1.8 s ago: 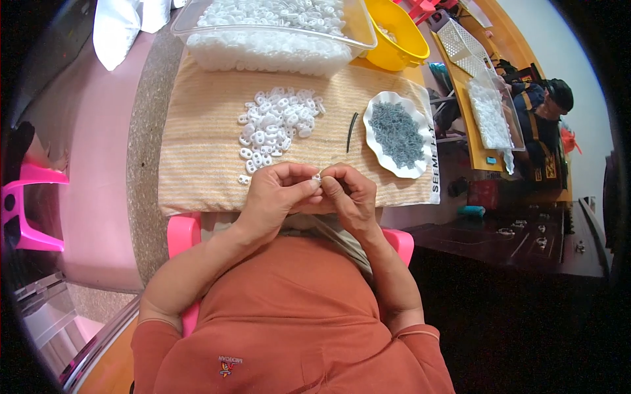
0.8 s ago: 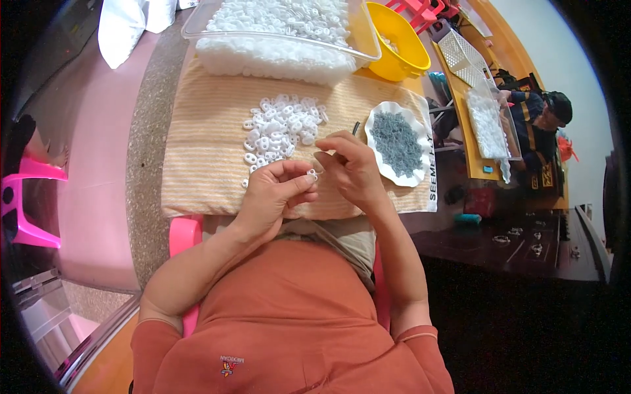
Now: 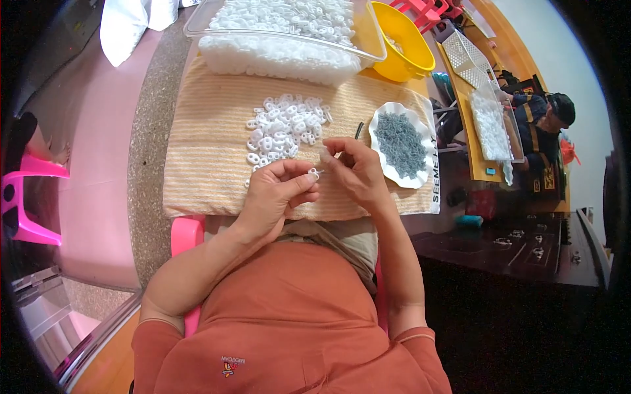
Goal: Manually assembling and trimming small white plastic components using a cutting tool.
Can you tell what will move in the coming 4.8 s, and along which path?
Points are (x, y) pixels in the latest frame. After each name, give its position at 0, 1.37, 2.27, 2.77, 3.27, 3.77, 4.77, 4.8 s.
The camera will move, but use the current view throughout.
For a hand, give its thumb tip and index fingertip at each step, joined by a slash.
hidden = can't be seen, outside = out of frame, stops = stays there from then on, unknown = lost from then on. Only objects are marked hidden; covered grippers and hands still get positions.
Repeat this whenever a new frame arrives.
small white plastic piece: (324, 151) (327, 170) (324, 170) (325, 169) (322, 168) (319, 179) (321, 174) (321, 174)
right hand: (327, 157)/(328, 148) (327, 178)/(323, 166) (327, 176)/(323, 161) (328, 176)/(323, 159) (328, 174)/(322, 159) (327, 177)/(321, 170) (324, 179)/(319, 164) (324, 179)/(318, 164)

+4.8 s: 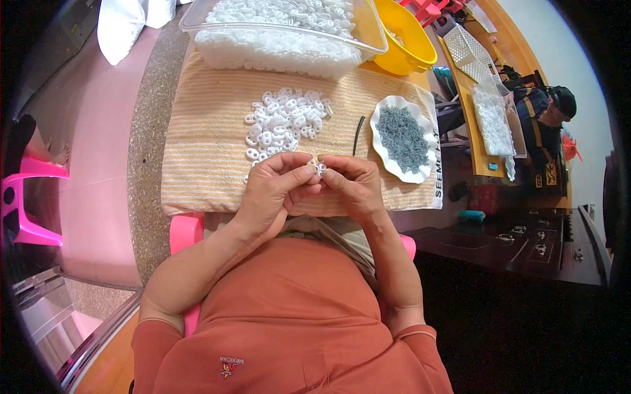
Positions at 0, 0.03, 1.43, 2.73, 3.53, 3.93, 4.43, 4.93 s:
small white plastic piece: (314, 164) (313, 164) (314, 170) (312, 171) (314, 173) (317, 175) (324, 178) (325, 180)
small white plastic piece: (321, 169) (321, 169) (329, 166) (326, 169) (322, 173) (323, 175) (331, 177) (330, 181)
left hand: (307, 166)/(309, 158) (307, 166)/(309, 158) (309, 170)/(312, 165) (310, 173)/(312, 168) (312, 175)/(313, 170) (314, 178)/(315, 174) (317, 180)/(319, 174) (318, 183)/(319, 178)
right hand: (325, 174)/(319, 159) (325, 174)/(319, 159) (332, 173)/(324, 153) (330, 177)/(323, 158) (326, 181)/(317, 163) (327, 182)/(318, 165) (335, 183)/(325, 166) (336, 189)/(325, 170)

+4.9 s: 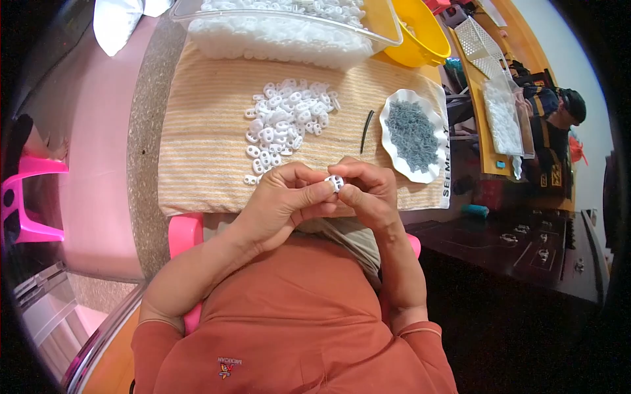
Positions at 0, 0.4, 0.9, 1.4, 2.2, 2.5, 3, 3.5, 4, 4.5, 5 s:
right hand: (342, 192)/(331, 171) (341, 189)/(331, 169) (342, 191)/(331, 172) (336, 190)/(328, 167) (330, 195)/(327, 175) (331, 200)/(328, 173) (329, 206)/(331, 178) (326, 203)/(332, 174) (326, 199)/(332, 172) (324, 203)/(331, 178) (324, 206)/(329, 178)

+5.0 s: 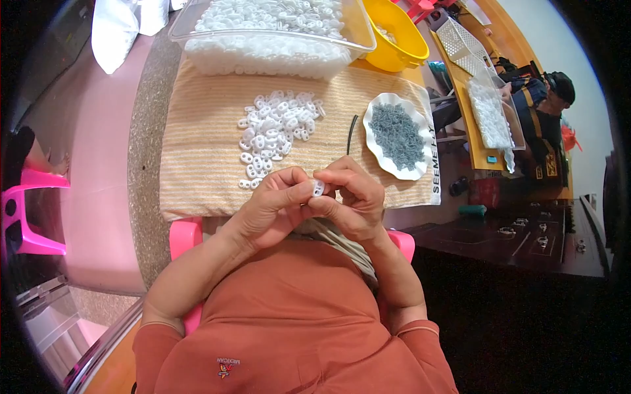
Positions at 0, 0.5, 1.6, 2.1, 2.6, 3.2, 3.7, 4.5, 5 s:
small white plastic piece: (317, 188) (316, 192) (370, 139) hidden hidden hidden hidden hidden hidden
small white plastic piece: (318, 188) (317, 192) (371, 139) hidden hidden hidden hidden hidden hidden
tiny metal spring: hidden hidden hidden hidden hidden hidden (320, 177) (337, 160) (339, 157)
left hand: (309, 184)/(308, 188) (306, 189)/(305, 192) (304, 172)/(307, 181) (303, 171)/(305, 175) (288, 156)/(291, 162) (299, 163)/(296, 168) (314, 179)/(314, 180) (305, 137)/(300, 136) (312, 157)/(312, 153)
right hand: (313, 204)/(316, 177) (312, 206)/(316, 178) (362, 150)/(372, 133) (418, 47)/(425, 43) (345, 169)/(338, 152) (337, 172)/(332, 165) (326, 180)/(326, 173) (340, 169)/(339, 167) (343, 164)/(341, 160)

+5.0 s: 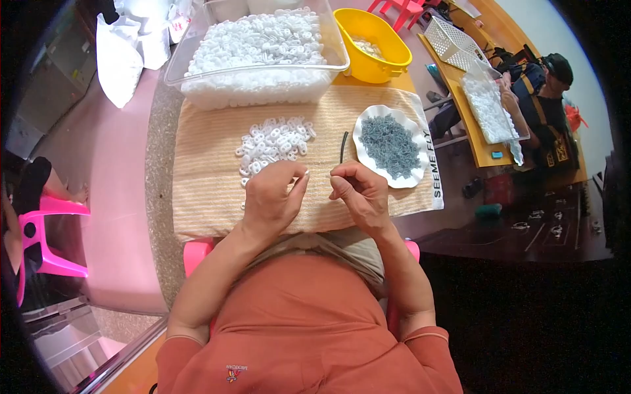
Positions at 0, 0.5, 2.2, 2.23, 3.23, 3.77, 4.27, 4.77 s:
small white plastic piece: (306, 172) (319, 181) (318, 187) (318, 186) (317, 187) (310, 179) (300, 171) (298, 170)
tiny metal spring: (329, 174) (325, 182) (322, 186) (322, 185) (320, 184) (314, 175) (304, 167) hidden
left hand: (304, 177)/(303, 174) (315, 184)/(317, 180) (315, 189)/(319, 183) (315, 189)/(319, 182) (315, 189)/(319, 182) (305, 182)/(309, 174) (296, 173)/(297, 165) (294, 173)/(295, 164)
right hand: (334, 180)/(332, 176) (331, 183)/(327, 181) (328, 185)/(324, 185) (329, 185)/(324, 184) (327, 183)/(322, 184) (327, 164)/(324, 161) (307, 150)/(310, 143) (316, 163)/(314, 154)

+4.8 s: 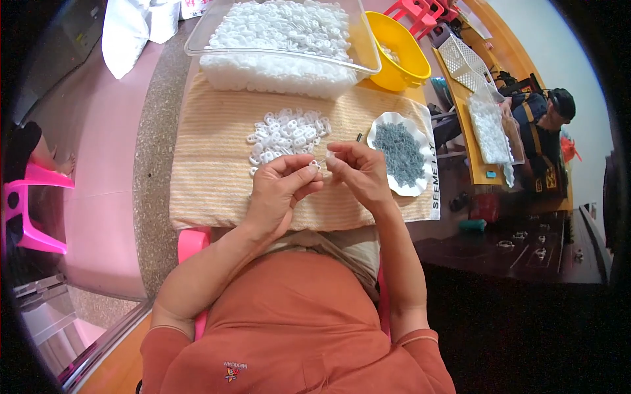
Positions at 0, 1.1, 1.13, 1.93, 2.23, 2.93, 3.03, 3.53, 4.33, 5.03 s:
small white plastic piece: (314, 165) (324, 176) (324, 176) (322, 181) (323, 183) stops
small white plastic piece: (330, 155) (338, 177) (338, 177) (339, 179) (338, 180) stops
left hand: (310, 168)/(311, 160) (318, 178)/(321, 171) (318, 178)/(321, 170) (318, 182)/(320, 175) (319, 184)/(321, 176) (320, 187)/(322, 181) stops
right hand: (330, 161)/(328, 151) (340, 184)/(335, 170) (340, 184)/(336, 171) (339, 187)/(337, 170) (338, 189)/(335, 170) stops

